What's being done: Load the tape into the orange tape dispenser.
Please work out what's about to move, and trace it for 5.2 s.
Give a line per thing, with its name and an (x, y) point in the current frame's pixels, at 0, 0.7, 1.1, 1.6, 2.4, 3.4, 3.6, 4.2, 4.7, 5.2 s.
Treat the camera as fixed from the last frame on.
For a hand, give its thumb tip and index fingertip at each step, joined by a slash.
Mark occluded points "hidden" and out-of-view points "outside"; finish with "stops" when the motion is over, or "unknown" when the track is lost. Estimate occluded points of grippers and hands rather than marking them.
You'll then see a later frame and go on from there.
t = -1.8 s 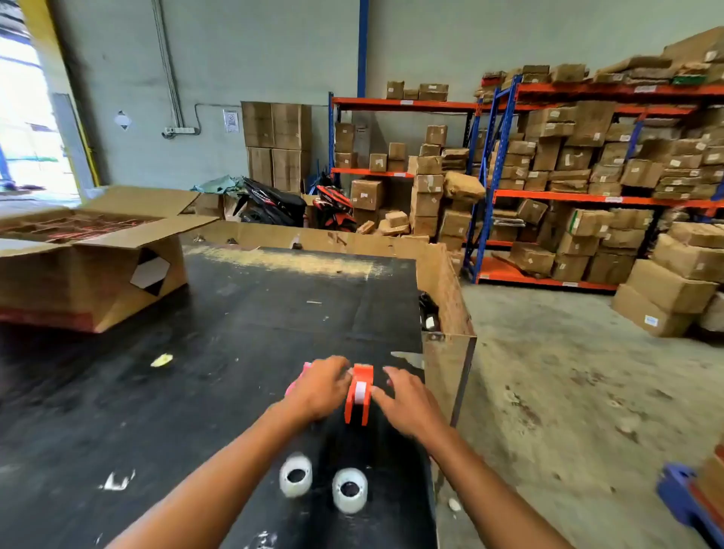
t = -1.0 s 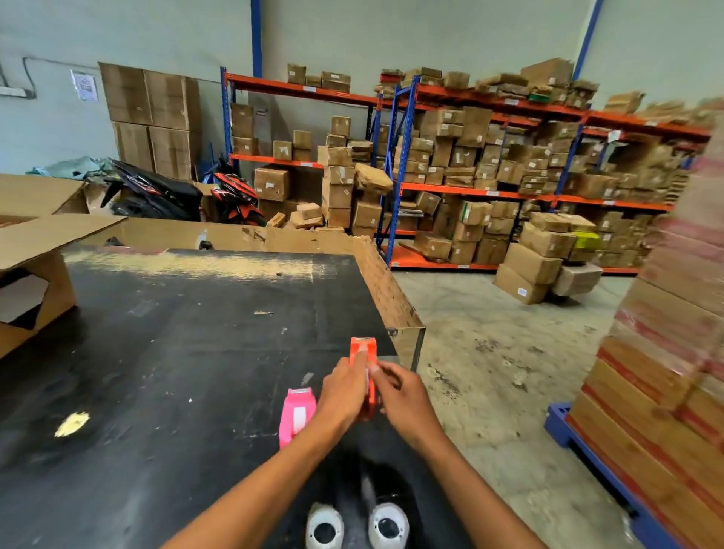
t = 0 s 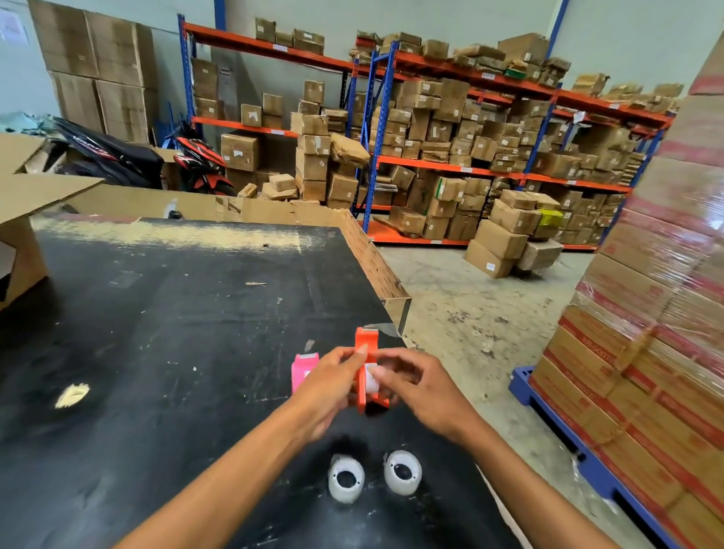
orange tape dispenser body: (365, 364) (413, 433) (370, 535) (394, 494) (298, 367) (312, 364) (316, 353) (330, 334) (324, 376) (331, 397)
orange dispenser side cover: (382, 401) (382, 401) (382, 401) (382, 401) (356, 369) (334, 376) (336, 366) (342, 351) (342, 385) (349, 405)
clear tape roll: (403, 472) (403, 472) (383, 459) (382, 475) (309, 379) (320, 382) (321, 370) (328, 351) (327, 389) (331, 416)
empty white tape core: (371, 378) (446, 492) (447, 490) stops
left hand: (366, 348)/(372, 358) (392, 407)/(401, 415) (343, 479)/(358, 483) (376, 443)/(379, 448) (304, 352)/(310, 363) (313, 351)/(319, 333) (315, 339)/(324, 325) (321, 319)/(314, 296) (323, 348)/(333, 325) (348, 390)/(344, 343)
right hand: (371, 368)/(364, 358) (432, 474)/(429, 447) (384, 491)/(382, 423) (396, 495)/(384, 423) (349, 372)/(348, 363) (331, 384)/(320, 361) (331, 369)/(321, 346) (327, 361)/(319, 322) (334, 322)/(337, 320) (340, 338)/(341, 342)

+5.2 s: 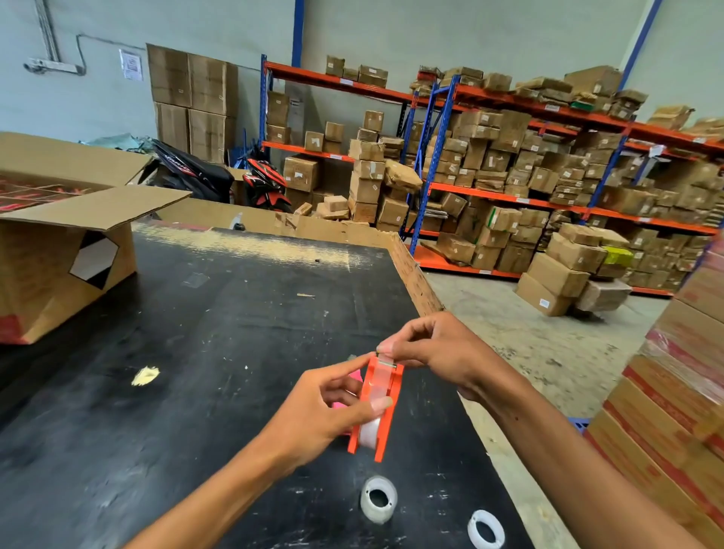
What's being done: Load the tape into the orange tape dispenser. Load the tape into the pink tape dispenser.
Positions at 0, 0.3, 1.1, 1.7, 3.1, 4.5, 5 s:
orange tape dispenser body: (377, 402) (396, 400) (419, 385) (403, 395) stops
orange dispenser side cover: (389, 417) (408, 412) (428, 398) (417, 406) stops
clear tape roll: (370, 427) (387, 420) (415, 394) hidden hidden (407, 393) (407, 393)
empty white tape core: hidden hidden (356, 392) (356, 392) (412, 400) (434, 460) (370, 493)
small clear plastic spindle: hidden hidden hidden hidden (401, 401) (393, 458) (364, 448)
left hand: (389, 402)/(389, 357) (403, 396)/(400, 362) (405, 378)/(411, 393) (356, 395)/(357, 367) (405, 381)/(406, 410) (393, 454)/(402, 456) (367, 445)/(367, 441)
right hand: (384, 352)/(385, 356) (389, 354)/(391, 358) (414, 383)/(408, 396) (368, 387)/(364, 376) (400, 414)/(408, 401) (422, 473)/(418, 444) (376, 500)/(396, 469)

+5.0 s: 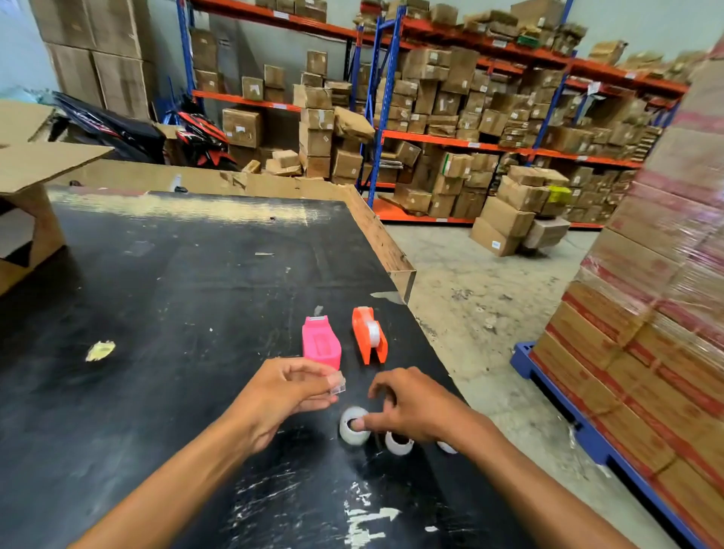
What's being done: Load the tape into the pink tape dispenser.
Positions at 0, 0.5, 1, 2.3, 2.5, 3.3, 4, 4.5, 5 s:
clear tape roll: (355, 426) (340, 385) (345, 373) (315, 352) (324, 348) (322, 328) (323, 335) (320, 341) (322, 344)
left hand: (340, 381)/(340, 377) (320, 387)/(324, 386) (335, 372)/(341, 371) (319, 360)/(328, 353) (320, 355)/(334, 367) (308, 328)/(326, 339) (311, 348)/(320, 340) stops
right hand: (353, 426)/(369, 399) (340, 391)/(340, 360) (346, 384)/(342, 353) (320, 363)/(311, 358) (324, 359)/(317, 351) (319, 331)/(320, 333) (319, 341)/(320, 336) (320, 339)/(333, 352) (318, 337)/(320, 332)

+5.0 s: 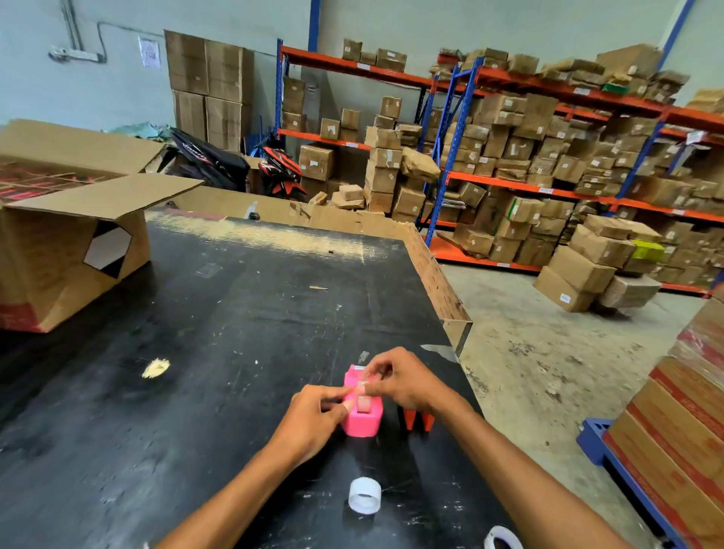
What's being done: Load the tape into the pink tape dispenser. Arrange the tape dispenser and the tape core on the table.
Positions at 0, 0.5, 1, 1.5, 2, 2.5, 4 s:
orange tape dispenser body: (417, 414) (417, 414) (417, 414) (417, 414) (417, 397) stops
empty white tape core: (502, 540) (502, 540) (502, 540) (502, 540) (502, 540) (502, 540) (308, 409)
empty white tape core: (364, 495) (364, 495) (364, 495) (364, 495) (364, 495) (364, 495) (256, 410)
left hand: (353, 400)/(362, 387) (347, 400)/(359, 372) (352, 397)/(361, 377) (349, 398)/(357, 363) (353, 391)/(354, 358) (377, 460)/(370, 445) (252, 398)/(248, 410)
right hand: (359, 389)/(361, 384) (360, 360)/(362, 362) (359, 364)/(354, 367) (385, 341)/(390, 356) (415, 391)/(407, 372) (489, 493)/(477, 450) (304, 408)/(319, 405)

